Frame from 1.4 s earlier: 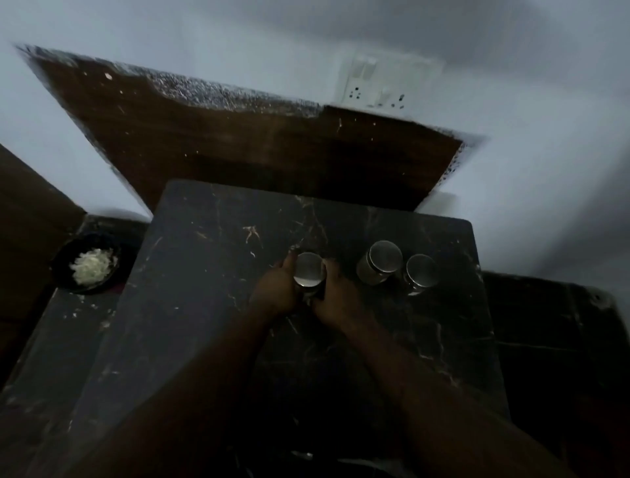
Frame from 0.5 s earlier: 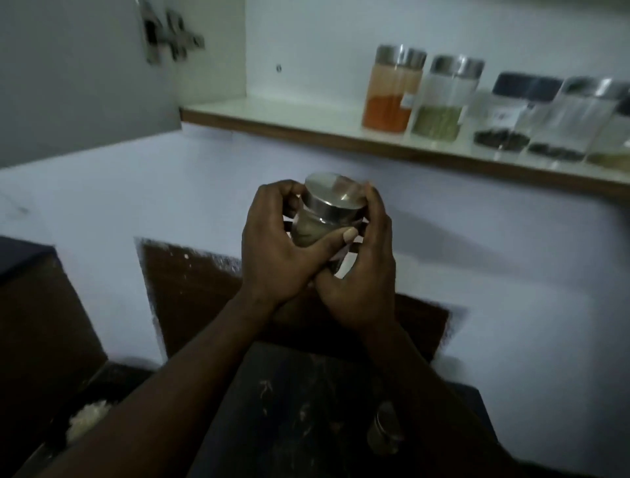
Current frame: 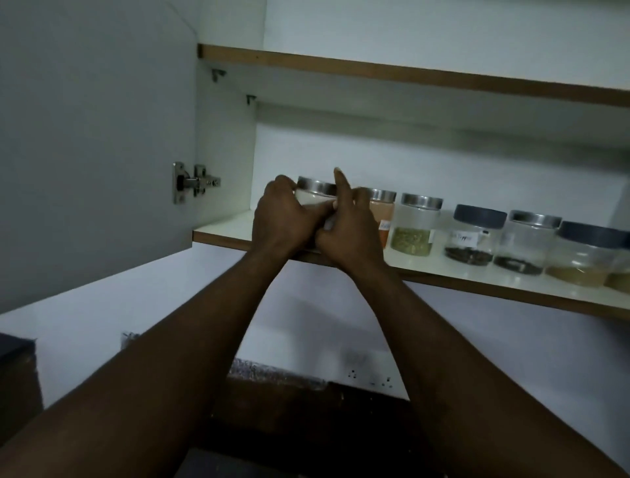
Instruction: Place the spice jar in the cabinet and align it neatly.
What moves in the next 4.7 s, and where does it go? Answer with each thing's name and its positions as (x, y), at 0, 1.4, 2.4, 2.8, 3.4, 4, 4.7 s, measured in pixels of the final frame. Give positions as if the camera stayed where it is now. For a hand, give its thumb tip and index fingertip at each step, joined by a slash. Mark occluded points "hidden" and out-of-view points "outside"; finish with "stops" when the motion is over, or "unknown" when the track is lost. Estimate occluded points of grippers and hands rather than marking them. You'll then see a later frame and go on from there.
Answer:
steel-lidded cinnamon jar: (314, 211) hidden hidden (330, 211) stops
steel-lidded cinnamon jar: hidden outside outside (320, 388) (276, 203) (293, 202) hidden
left hand: (338, 197)/(298, 186) outside outside (328, 410)/(300, 364) (286, 200)/(265, 192) (305, 215)/(262, 200) outside
right hand: (317, 226)/(342, 167) outside unknown

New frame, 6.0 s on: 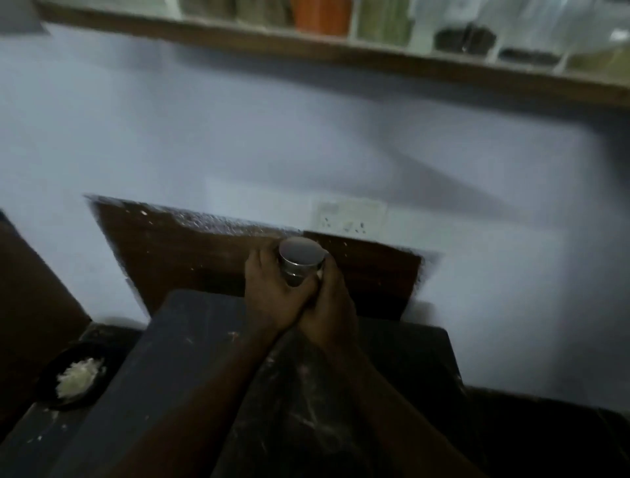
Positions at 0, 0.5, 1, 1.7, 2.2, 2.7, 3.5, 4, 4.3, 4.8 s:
steel-lidded clove jar: (299, 265) outside outside outside stops
grey-lidded coriander powder jar: (600, 47) (600, 47) (600, 47) (600, 47) (600, 47) (627, 29) (626, 27) (629, 22) outside (628, 32)
left hand: (317, 275)/(284, 246) outside outside (420, 14)/(423, 4) (629, 65)/(624, 66) outside outside outside outside outside/(612, 1)

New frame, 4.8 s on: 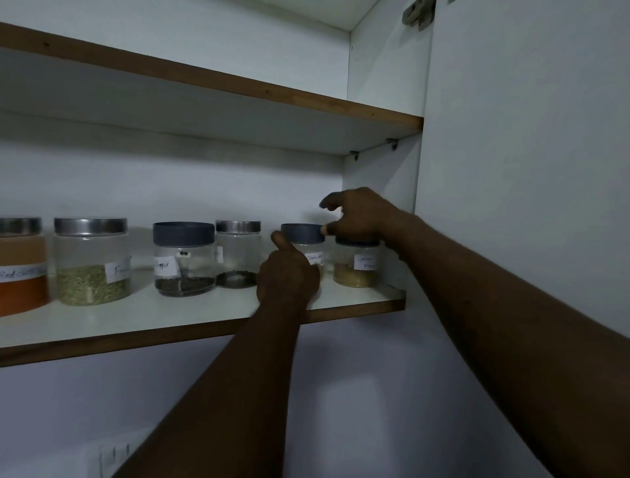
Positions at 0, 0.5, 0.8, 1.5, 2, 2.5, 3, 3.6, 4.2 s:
grey-lidded black pepper jar: (184, 259) (184, 259) (184, 259) (184, 259) (184, 259) (184, 259) (184, 259) (165, 251) (201, 258)
steel-lidded black pepper jar: (237, 254) (237, 254) (237, 254) (237, 254) (240, 250) (265, 255) (263, 255) (247, 247) (247, 247)
left hand: (320, 266)/(283, 239) (326, 274)/(288, 248) (332, 273)/(285, 247) (300, 290)/(268, 276) (248, 274)/(215, 259) (276, 278)/(248, 274) (263, 282)/(241, 279) (180, 281)/(159, 279) (227, 283)/(197, 266)
right hand: (322, 231)/(322, 203) (316, 241)/(319, 228) (313, 241)/(316, 231) (274, 230)/(281, 206) (221, 248)/(249, 220) (271, 251)/(261, 217) (258, 250)/(252, 208) (148, 254)/(173, 231) (227, 253)/(216, 227)

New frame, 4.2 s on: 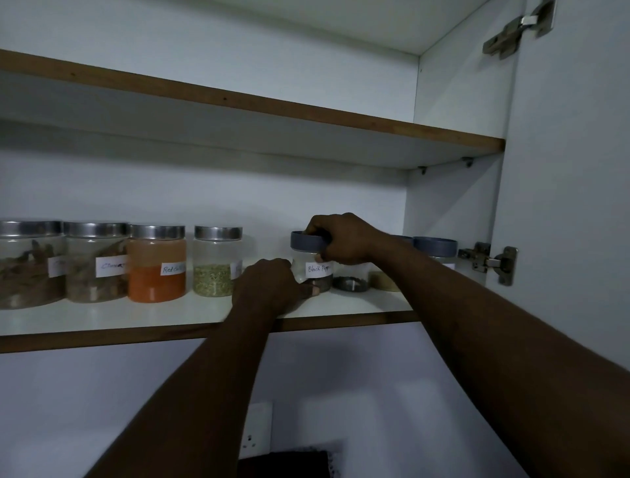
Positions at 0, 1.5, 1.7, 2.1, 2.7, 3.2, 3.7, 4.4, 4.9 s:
red chilli powder jar: (157, 263) (157, 263) (157, 263) (161, 250) (207, 261) (217, 262) (215, 263) (192, 267) (192, 267)
green fennel seed jar: (217, 261) (258, 263) (258, 264) (232, 262) stops
grey-lidded black pepper jar: (312, 262) (298, 257) stops
left hand: (321, 284)/(290, 268) (234, 296)/(241, 260) (234, 293)/(238, 261) (178, 265)/(146, 254) (200, 289)/(176, 277) (223, 285)/(198, 270) (217, 287)/(202, 271) (185, 283)/(166, 281) (76, 291)/(64, 286)
right hand: (320, 258)/(309, 235) (240, 250)/(265, 225) (239, 250)/(266, 224) (166, 234)/(183, 197) (198, 251)/(204, 223) (195, 244)/(217, 224) (192, 244)/(222, 223) (177, 232)/(218, 207) (105, 250)/(100, 220)

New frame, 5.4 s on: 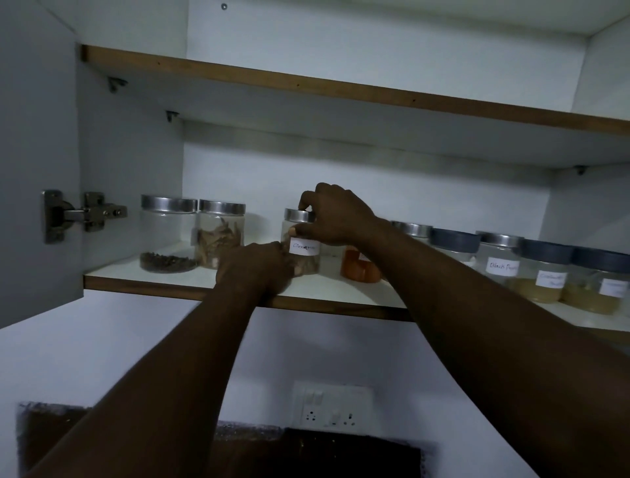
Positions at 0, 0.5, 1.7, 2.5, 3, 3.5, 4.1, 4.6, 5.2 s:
steel-lidded cinnamon jar: (302, 242) (317, 244) (321, 249) stops
steel-lidded cinnamon jar: (220, 234) (220, 234) (218, 227) (275, 240) (279, 241) (277, 246) stops
steel-lidded clove jar: (168, 235) (168, 235) (168, 235) (168, 235) (168, 235) (168, 235) (196, 224) (226, 234) (237, 234)
left hand: (294, 265)/(280, 251) (321, 268)/(298, 242) (227, 241)/(205, 239) (284, 267)/(256, 245) (285, 264)/(253, 247) (256, 246)/(238, 248) (224, 245)/(206, 244) (236, 248)/(191, 228) (236, 252)/(212, 243)
right hand: (292, 230)/(305, 210) (304, 230)/(318, 210) (232, 227)/(211, 196) (264, 224)/(276, 207) (264, 223)/(282, 204) (155, 218)/(152, 185) (184, 227)/(197, 201) (200, 216)/(214, 201) (227, 211)/(231, 203)

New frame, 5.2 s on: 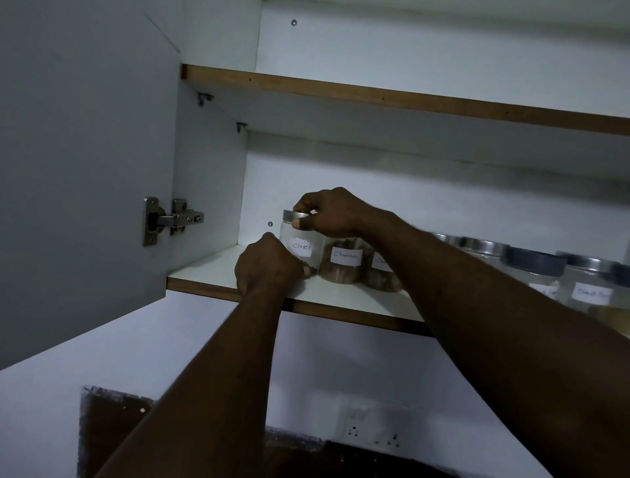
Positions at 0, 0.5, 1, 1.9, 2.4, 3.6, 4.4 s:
steel-lidded clove jar: (302, 243) (302, 244) (318, 247) hidden hidden hidden hidden
grey-lidded coriander powder jar: (620, 301) (620, 301) (620, 301) (620, 301) (620, 301) (620, 301) (600, 288)
left hand: (300, 261)/(276, 251) (306, 263)/(271, 242) (492, 319)/(483, 314) outside outside outside outside
right hand: (295, 220)/(296, 212) (365, 211)/(363, 197) (567, 331)/(567, 338) outside outside outside/(620, 250) (585, 264)/(581, 260)

